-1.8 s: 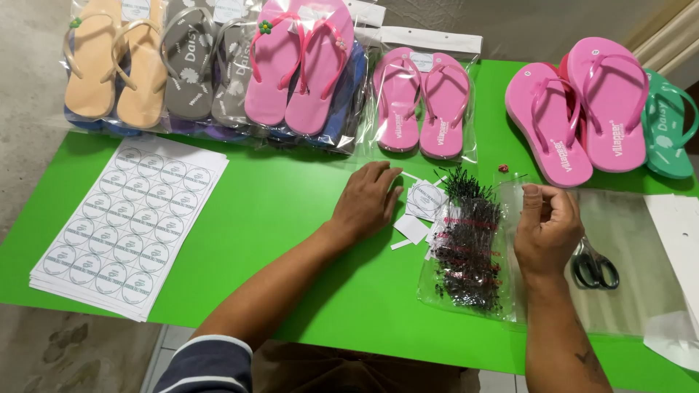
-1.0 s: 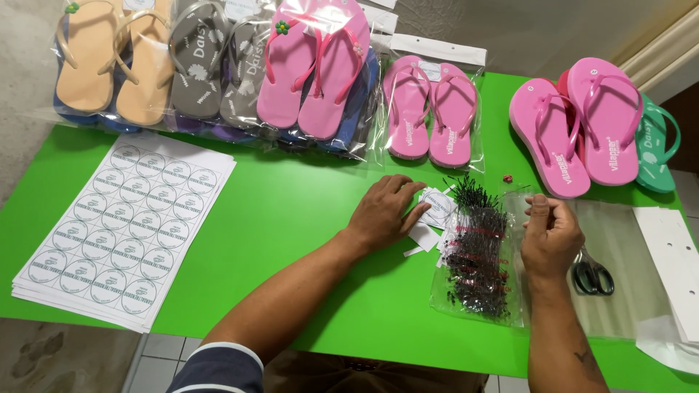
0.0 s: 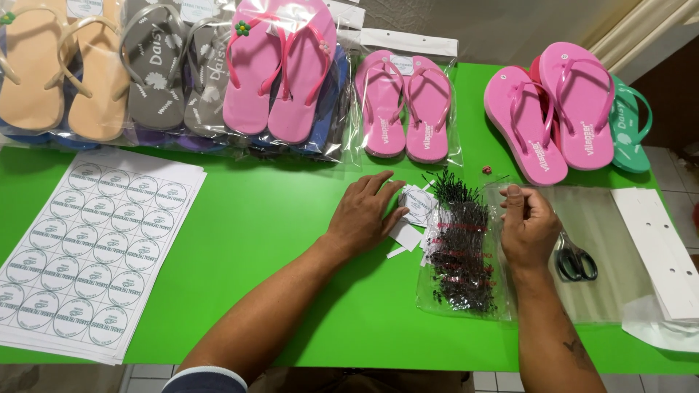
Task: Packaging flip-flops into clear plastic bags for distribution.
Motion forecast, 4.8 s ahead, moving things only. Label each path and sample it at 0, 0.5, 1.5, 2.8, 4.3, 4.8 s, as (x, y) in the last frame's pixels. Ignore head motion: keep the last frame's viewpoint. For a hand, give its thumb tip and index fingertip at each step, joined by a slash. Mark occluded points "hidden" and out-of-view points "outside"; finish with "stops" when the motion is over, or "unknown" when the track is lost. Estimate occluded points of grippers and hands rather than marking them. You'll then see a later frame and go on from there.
pink flip-flop (right foot): (578, 105) (578, 105) (578, 105) (617, 79) (493, 54) (364, 129)
pink flip-flop (left foot): (523, 124) (523, 124) (523, 124) (523, 124) (489, 102) (373, 170)
left hand: (405, 207)/(402, 182) (405, 201)/(397, 184) (396, 190)/(382, 200) (398, 185)/(383, 198) (401, 181)/(391, 188) (345, 167)/(367, 168)
right hand: (514, 185)/(503, 196) (508, 187)/(499, 200) (532, 185)/(523, 193) (611, 152)/(595, 155) (538, 151)/(543, 154) (428, 203)/(438, 186)

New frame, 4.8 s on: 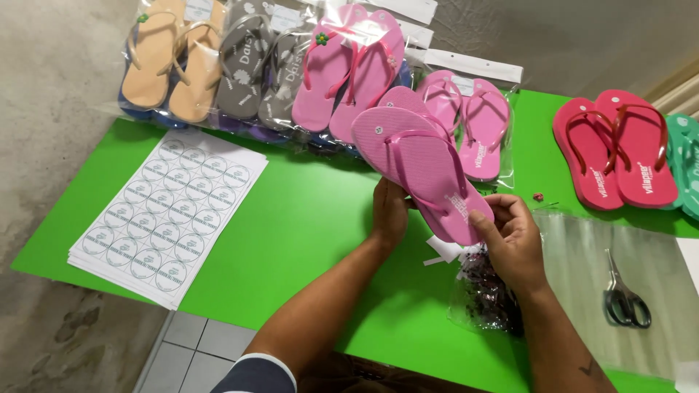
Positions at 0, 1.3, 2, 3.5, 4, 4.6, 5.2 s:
pink flip-flop (right foot): (421, 136) (430, 212) (383, 200) (387, 237) (379, 206) stops
pink flip-flop (left foot): (424, 175) (331, 253) (317, 259) (324, 234) (373, 270) (377, 271) (381, 273)
left hand: (395, 171)/(416, 175) (346, 196)/(330, 204) (369, 194)/(375, 199) (317, 182)/(334, 177) (387, 227)/(391, 221) (397, 234)/(403, 210) (410, 249)/(408, 221)
right hand: (474, 213)/(486, 199) (480, 231)/(401, 221) (387, 270)/(441, 206) (416, 235)/(430, 213) (411, 242)/(409, 222) (409, 241)/(408, 232) (412, 245)/(414, 230)

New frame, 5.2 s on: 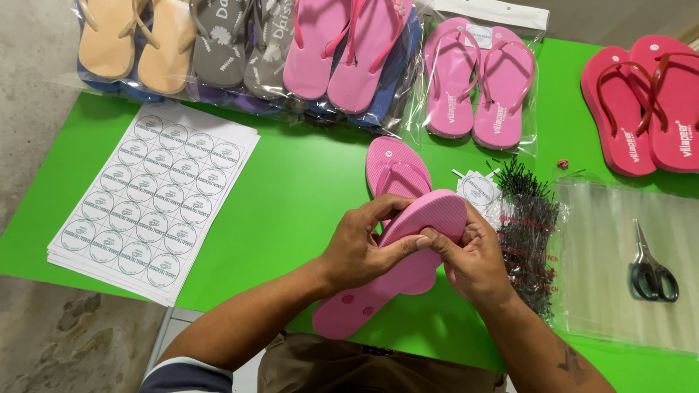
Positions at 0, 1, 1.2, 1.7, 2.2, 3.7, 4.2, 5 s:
pink flip-flop (right foot): (401, 196) (401, 196) (401, 196) (401, 196) (401, 196) (402, 214) stops
pink flip-flop (left foot): (393, 263) (394, 229) (346, 189) (346, 217) (351, 224) (354, 211) (352, 212) (345, 211)
left hand: (428, 240)/(423, 207) (396, 228)/(415, 189) (374, 176)/(340, 141) (373, 182)/(323, 169) (340, 197)/(322, 202) (361, 213)/(320, 158) (363, 214)/(333, 150) (512, 282)/(530, 257)
right hand: (427, 231)/(429, 215) (485, 217)/(473, 189) (435, 207)/(457, 183) (432, 224)/(445, 187) (440, 229)/(445, 194) (415, 231)/(444, 186) (410, 232)/(438, 186) (594, 173)/(580, 165)

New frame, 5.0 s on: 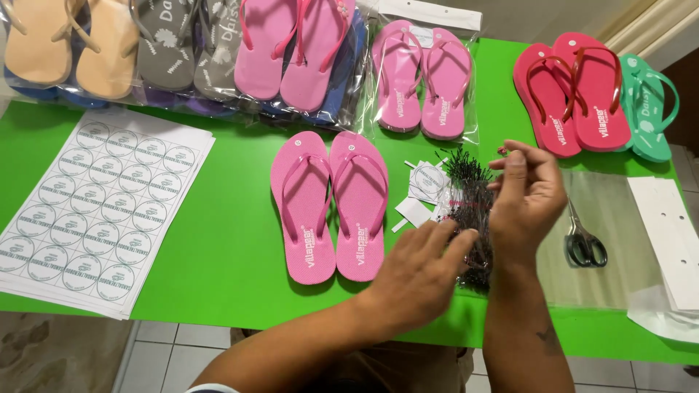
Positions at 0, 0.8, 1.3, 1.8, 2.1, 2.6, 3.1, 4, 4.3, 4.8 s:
left hand: (459, 257)/(473, 232) (500, 276)/(489, 226) (499, 276)/(487, 227) (498, 275)/(487, 225) (498, 275)/(488, 225) (500, 281)/(486, 232) (500, 280)/(489, 231) (490, 279)/(484, 237) stops
right hand: (519, 151)/(508, 145) (478, 149)/(469, 153) (471, 157)/(472, 162) (462, 173)/(471, 184) (474, 165)/(479, 176) (468, 174)/(476, 187) (471, 160)/(472, 178) (436, 177)/(449, 175) (441, 173)/(451, 179) (453, 169)/(456, 167)

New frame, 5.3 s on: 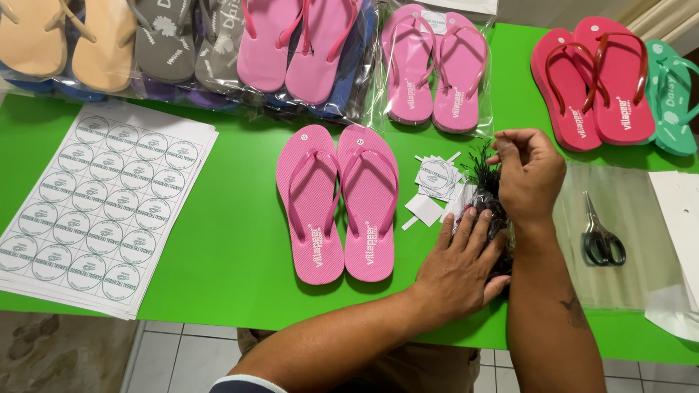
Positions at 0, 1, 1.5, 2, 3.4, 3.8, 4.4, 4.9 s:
thin black tag fastener: (495, 140) (560, 124) (484, 139) (549, 132) (435, 177) (420, 170) (418, 167) (406, 192)
left hand: (509, 280)/(504, 231) (513, 282)/(505, 231) (507, 281)/(504, 225) (525, 270)/(518, 231) (397, 192)/(401, 196) (380, 173)/(376, 171) (372, 164)/(373, 174) (397, 185)/(393, 190)
right hand: (500, 135)/(500, 137) (565, 124)/(569, 126) (486, 140)/(484, 142) (549, 132)/(551, 132) (451, 176)/(448, 170) (460, 172)/(457, 168) (470, 163)/(468, 164) (407, 200)/(408, 195)

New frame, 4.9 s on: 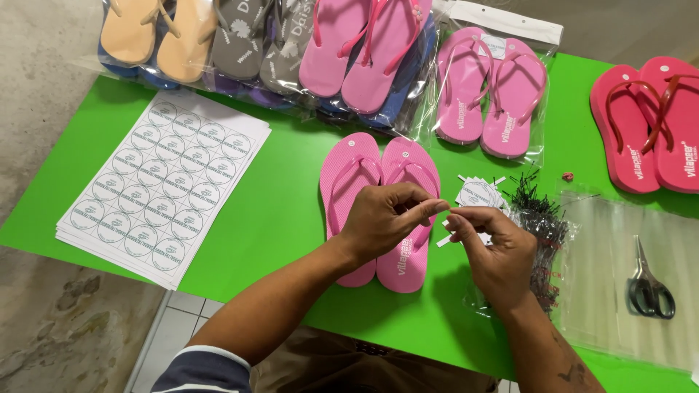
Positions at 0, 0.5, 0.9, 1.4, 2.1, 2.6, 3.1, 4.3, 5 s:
thin black tag fastener: (450, 209) (449, 204) (444, 201) (418, 192) (399, 196) (393, 212) (398, 194) (403, 195) (405, 195)
left hand: (443, 201)/(437, 205) (439, 190)/(433, 193) (361, 167)/(364, 171) (376, 198)/(378, 182) (372, 193)/(370, 191) (357, 204)/(360, 201) (394, 199)/(398, 184) (400, 197)/(400, 188) (402, 198)/(402, 191)
right hand: (450, 217)/(452, 212) (454, 215)/(457, 213) (455, 207)/(460, 203) (427, 193)/(433, 196) (410, 196)/(417, 197) (401, 213)/(408, 214) (399, 198)/(408, 198) (409, 199)/(411, 198) (408, 198)/(412, 197)

